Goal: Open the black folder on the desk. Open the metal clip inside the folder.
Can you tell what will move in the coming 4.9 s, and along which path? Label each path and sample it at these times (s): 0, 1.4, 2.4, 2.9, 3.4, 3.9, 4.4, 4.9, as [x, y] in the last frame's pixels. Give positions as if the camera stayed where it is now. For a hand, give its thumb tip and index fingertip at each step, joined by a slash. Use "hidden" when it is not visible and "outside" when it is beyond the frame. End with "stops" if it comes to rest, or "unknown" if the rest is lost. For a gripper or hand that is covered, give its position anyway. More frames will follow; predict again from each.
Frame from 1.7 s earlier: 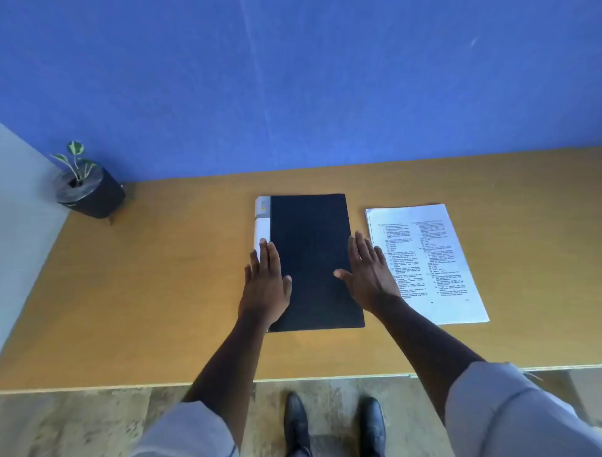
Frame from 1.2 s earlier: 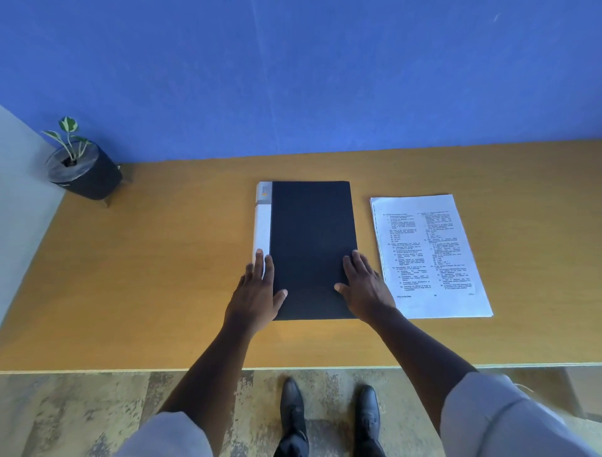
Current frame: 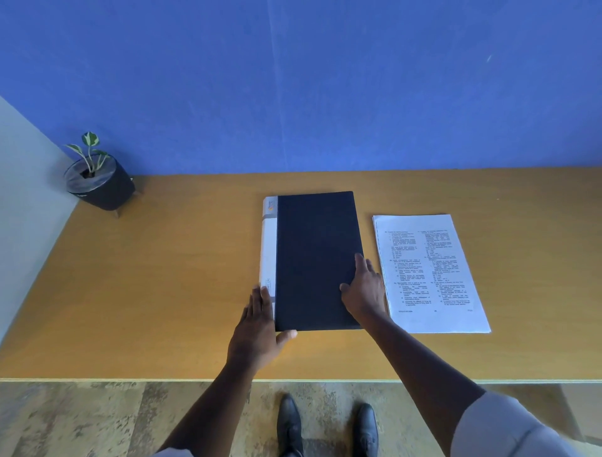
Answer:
black folder: [315, 260] [282, 269] [246, 265] [253, 267] stops
left hand: [297, 328]/[264, 286] [230, 225]/[230, 196] [154, 262]/[137, 234] [177, 288]/[154, 262] [186, 292]/[177, 268] [260, 272]/[254, 257] [265, 270]/[260, 252] [268, 269]/[258, 250]
right hand: [345, 286]/[357, 257] [246, 235]/[236, 216] [289, 306]/[308, 278] [285, 301]/[309, 277] [286, 302]/[308, 277] [292, 285]/[308, 260] [300, 280]/[311, 258] [300, 281]/[311, 259]

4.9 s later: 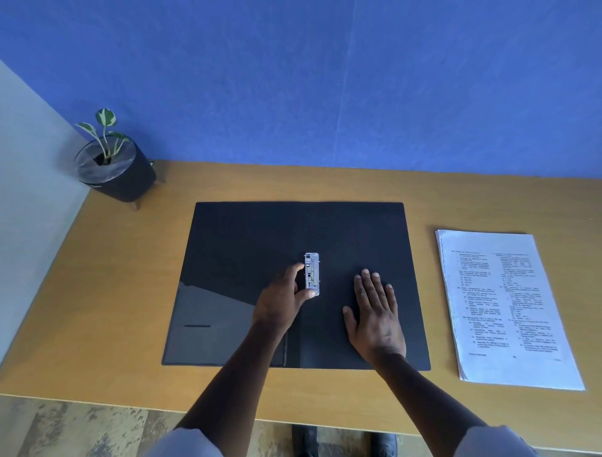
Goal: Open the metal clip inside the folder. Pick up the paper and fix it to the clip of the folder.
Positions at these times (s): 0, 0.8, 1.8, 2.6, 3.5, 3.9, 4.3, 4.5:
left hand: [313, 288]/[300, 263] [317, 267]/[317, 272] [300, 249]/[296, 253] [398, 294]/[395, 284] [470, 303]/[448, 301] [475, 303]/[453, 305] [481, 302]/[464, 305] [480, 300]/[465, 298]
right hand: [349, 305]/[361, 278] [350, 304]/[361, 278] [348, 304]/[360, 278] [439, 307]/[451, 272] [545, 328]/[553, 312] [538, 328]/[550, 314] stops

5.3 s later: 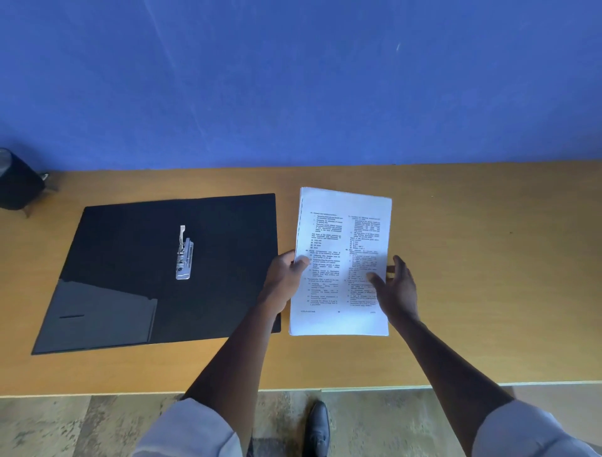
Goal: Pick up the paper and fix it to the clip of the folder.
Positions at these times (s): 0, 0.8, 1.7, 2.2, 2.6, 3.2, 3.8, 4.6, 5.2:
stack of printed papers: [341, 263] [265, 228] [254, 237] [256, 239] [249, 245] [245, 268] [235, 265] [228, 265] [229, 266]
left hand: [306, 255]/[313, 259] [210, 241]/[219, 235] [191, 263]/[188, 275] [191, 262]/[184, 276] [191, 260]/[178, 273] [195, 282]/[195, 277] [183, 285]/[187, 278] [172, 282]/[179, 278] [170, 281]/[177, 276]
right hand: [368, 274]/[393, 258] [308, 248]/[306, 242] [303, 261]/[295, 258] [304, 263]/[296, 263] [298, 258]/[295, 254] [284, 269]/[281, 266] [272, 263]/[269, 260] [267, 263]/[265, 262] [270, 264]/[268, 255]

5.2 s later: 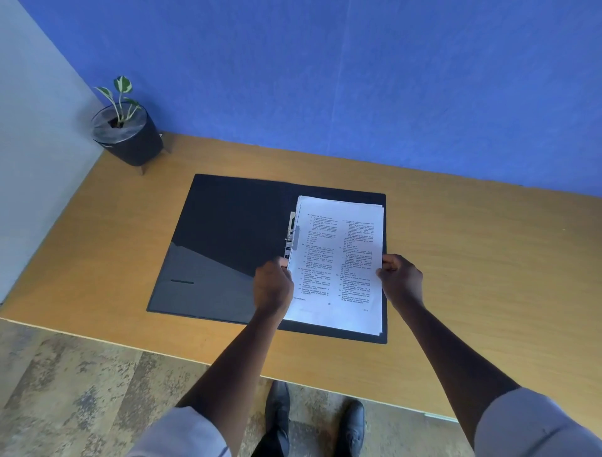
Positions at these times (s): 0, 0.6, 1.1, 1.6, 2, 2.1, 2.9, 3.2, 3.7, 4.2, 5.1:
left hand: [281, 268]/[285, 264] [283, 266]/[288, 263] [284, 268]/[288, 264] [280, 270]/[285, 265] [280, 271]/[285, 267] [279, 273]/[284, 268] [310, 321]/[277, 276] stops
right hand: [382, 271]/[379, 261] [385, 267]/[376, 254] [389, 273]/[381, 267] [392, 275]/[382, 269] [395, 281]/[384, 274] [395, 284]/[383, 279] [388, 216]/[385, 198] [388, 213]/[378, 195] [390, 212]/[378, 201] [389, 204]/[383, 193] [386, 216]/[387, 199]

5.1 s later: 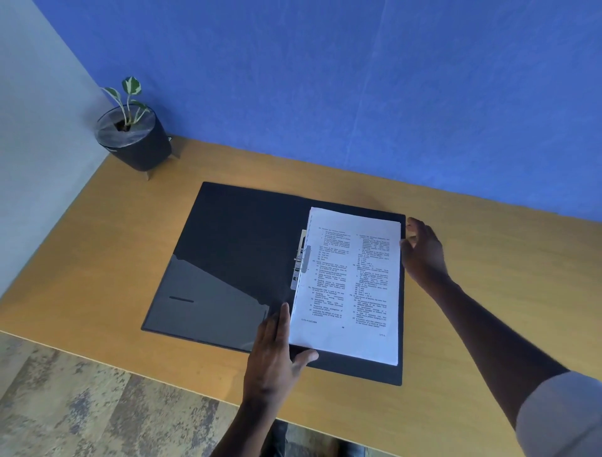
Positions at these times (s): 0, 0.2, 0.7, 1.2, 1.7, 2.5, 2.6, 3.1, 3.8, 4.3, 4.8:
left hand: [319, 353]/[282, 305] [304, 324]/[279, 291] [292, 255]/[289, 225] [298, 236]/[300, 216] [300, 235]/[303, 238] [298, 262]/[298, 259] [299, 264]/[297, 260] [300, 282]/[288, 263] [301, 284]/[286, 269] stops
right hand: [406, 241]/[407, 222] [374, 269]/[386, 246] [334, 283]/[354, 257] stops

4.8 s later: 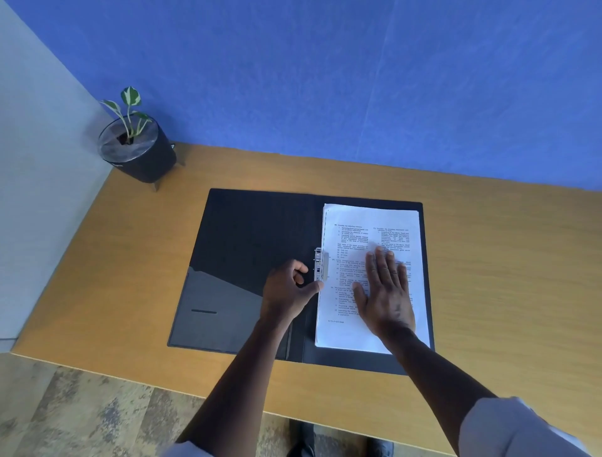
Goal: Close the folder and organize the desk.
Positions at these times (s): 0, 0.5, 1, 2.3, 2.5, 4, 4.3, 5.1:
black folder: [307, 275] [307, 275] [307, 275] [303, 274] [302, 274] [375, 283] [364, 283] [358, 282]
left hand: [323, 283]/[308, 273] [295, 311]/[285, 296] [265, 315]/[226, 313] [175, 234]/[178, 228] [203, 210]/[206, 207] [453, 265]/[450, 276] [445, 275]/[439, 279] [429, 296]/[421, 278]
right hand: [359, 283]/[374, 256] [358, 281]/[375, 252] [357, 282]/[374, 253] [357, 283]/[374, 254] [358, 283]/[375, 252] [466, 292]/[485, 263] stops

